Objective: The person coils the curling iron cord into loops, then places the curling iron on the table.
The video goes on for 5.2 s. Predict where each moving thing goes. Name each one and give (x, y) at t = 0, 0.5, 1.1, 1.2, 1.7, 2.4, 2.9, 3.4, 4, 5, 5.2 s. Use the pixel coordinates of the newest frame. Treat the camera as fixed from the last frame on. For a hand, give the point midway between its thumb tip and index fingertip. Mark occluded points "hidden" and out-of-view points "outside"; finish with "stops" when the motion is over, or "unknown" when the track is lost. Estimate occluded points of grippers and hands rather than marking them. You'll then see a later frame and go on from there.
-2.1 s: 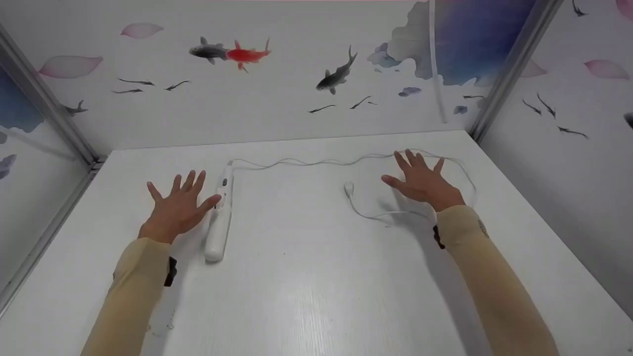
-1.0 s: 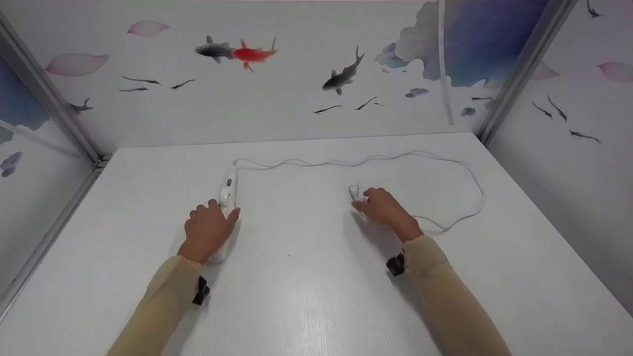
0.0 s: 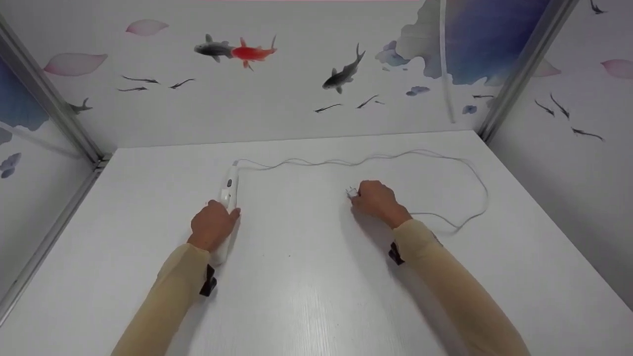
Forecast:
white curling iron with cord: (226, 212) (217, 207) (193, 208) (194, 208) (206, 212) (234, 210) (243, 209) (250, 210) (276, 220) (295, 253) (294, 244)
left hand: (235, 214) (227, 215) (202, 217) (204, 217) (214, 217) (240, 213) (251, 211) (257, 214) (278, 225) (300, 257) (296, 252)
right hand: (363, 203) (382, 198) (436, 202) (445, 202) (474, 202) (462, 205) (439, 204) (402, 199) (368, 248) (339, 245) (334, 231)

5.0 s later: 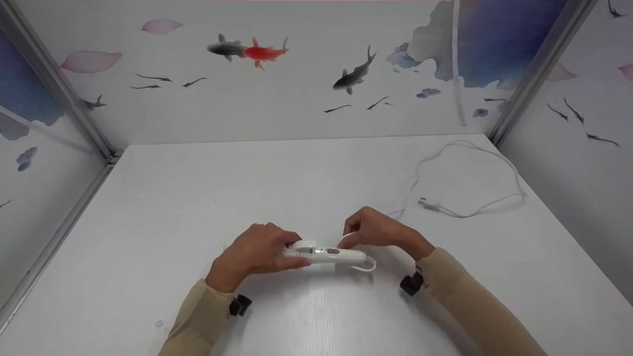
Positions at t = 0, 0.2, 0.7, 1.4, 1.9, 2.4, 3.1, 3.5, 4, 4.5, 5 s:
white curling iron with cord: (303, 252) (302, 243) (289, 222) (283, 210) (287, 214) (301, 231) (296, 220) (292, 212) (296, 217) (305, 231) (302, 225)
left hand: (308, 257) (304, 251) (294, 230) (289, 216) (293, 223) (306, 240) (301, 229) (300, 221) (299, 226) (310, 240) (305, 233)
right hand: (347, 246) (342, 232) (336, 207) (346, 221) (353, 223) (357, 214) (349, 224) (354, 232) (366, 220) (364, 214) (348, 210)

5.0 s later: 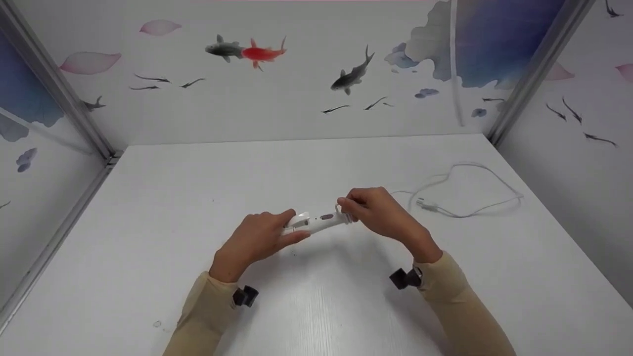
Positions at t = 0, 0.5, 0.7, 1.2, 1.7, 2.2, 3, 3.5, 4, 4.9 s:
white curling iron with cord: (300, 225) (287, 213) (290, 215) (292, 216) (299, 230) (305, 235) (285, 212) (289, 213) (298, 225) (307, 232)
left hand: (303, 233) (294, 222) (296, 224) (296, 226) (305, 239) (309, 243) (292, 220) (294, 222) (302, 233) (311, 239)
right hand: (345, 210) (343, 222) (346, 231) (355, 227) (355, 217) (348, 214) (339, 226) (353, 231) (358, 216) (349, 210)

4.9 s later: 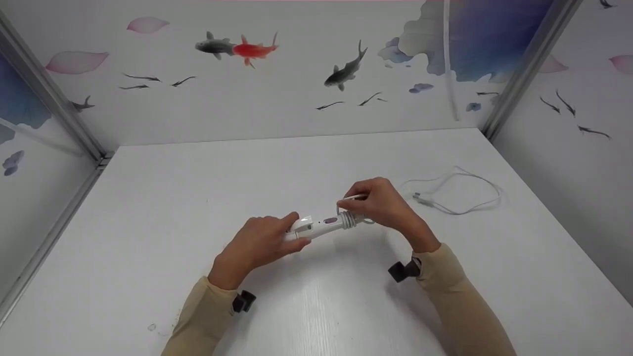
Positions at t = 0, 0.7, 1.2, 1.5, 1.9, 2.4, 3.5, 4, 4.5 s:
white curling iron with cord: (303, 230) (288, 218) (288, 215) (296, 222) (304, 232) (309, 241) (288, 214) (290, 214) (302, 229)
left hand: (306, 237) (292, 227) (293, 224) (300, 230) (306, 242) (312, 247) (293, 223) (294, 225) (305, 239)
right hand: (344, 208) (336, 218) (343, 234) (346, 230) (354, 220) (347, 219) (339, 231) (347, 230) (350, 213)

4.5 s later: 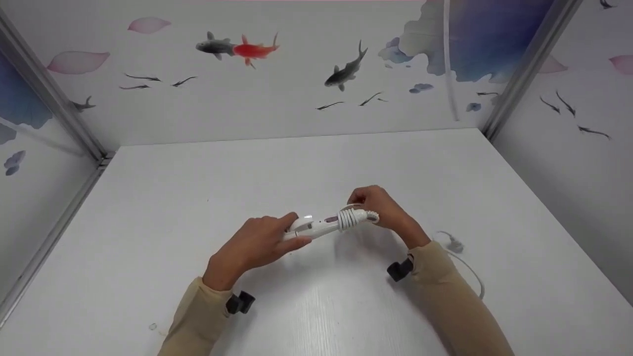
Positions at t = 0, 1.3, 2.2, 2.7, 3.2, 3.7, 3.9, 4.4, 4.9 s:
white curling iron with cord: (303, 228) (284, 206) (305, 222) (312, 237) (312, 237) (295, 213) (292, 212) (298, 212) (300, 215)
left hand: (306, 238) (291, 213) (309, 231) (314, 245) (314, 244) (300, 223) (298, 221) (304, 220) (306, 222)
right hand: (351, 213) (333, 207) (344, 218) (353, 219) (346, 215) (337, 206) (336, 215) (350, 231) (350, 228)

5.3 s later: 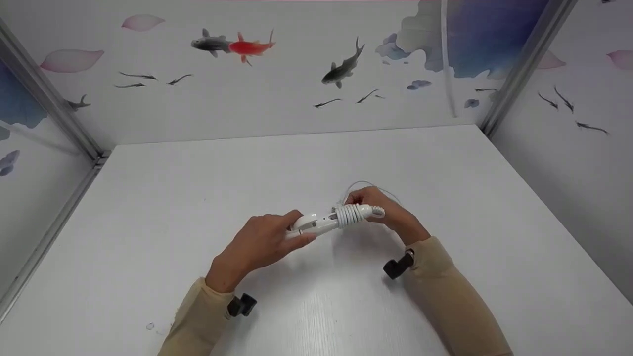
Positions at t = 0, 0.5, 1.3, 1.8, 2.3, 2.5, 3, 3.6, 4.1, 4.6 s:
white curling iron with cord: (307, 226) (312, 244) (298, 219) (291, 207) (288, 204) (290, 207) (295, 208) (303, 220) (312, 241) (305, 231)
left hand: (310, 235) (314, 252) (303, 225) (297, 215) (294, 210) (297, 212) (301, 216) (308, 228) (315, 246) (309, 241)
right hand: (350, 214) (346, 220) (337, 206) (338, 208) (336, 219) (336, 222) (349, 218) (356, 205) (344, 205) (338, 201)

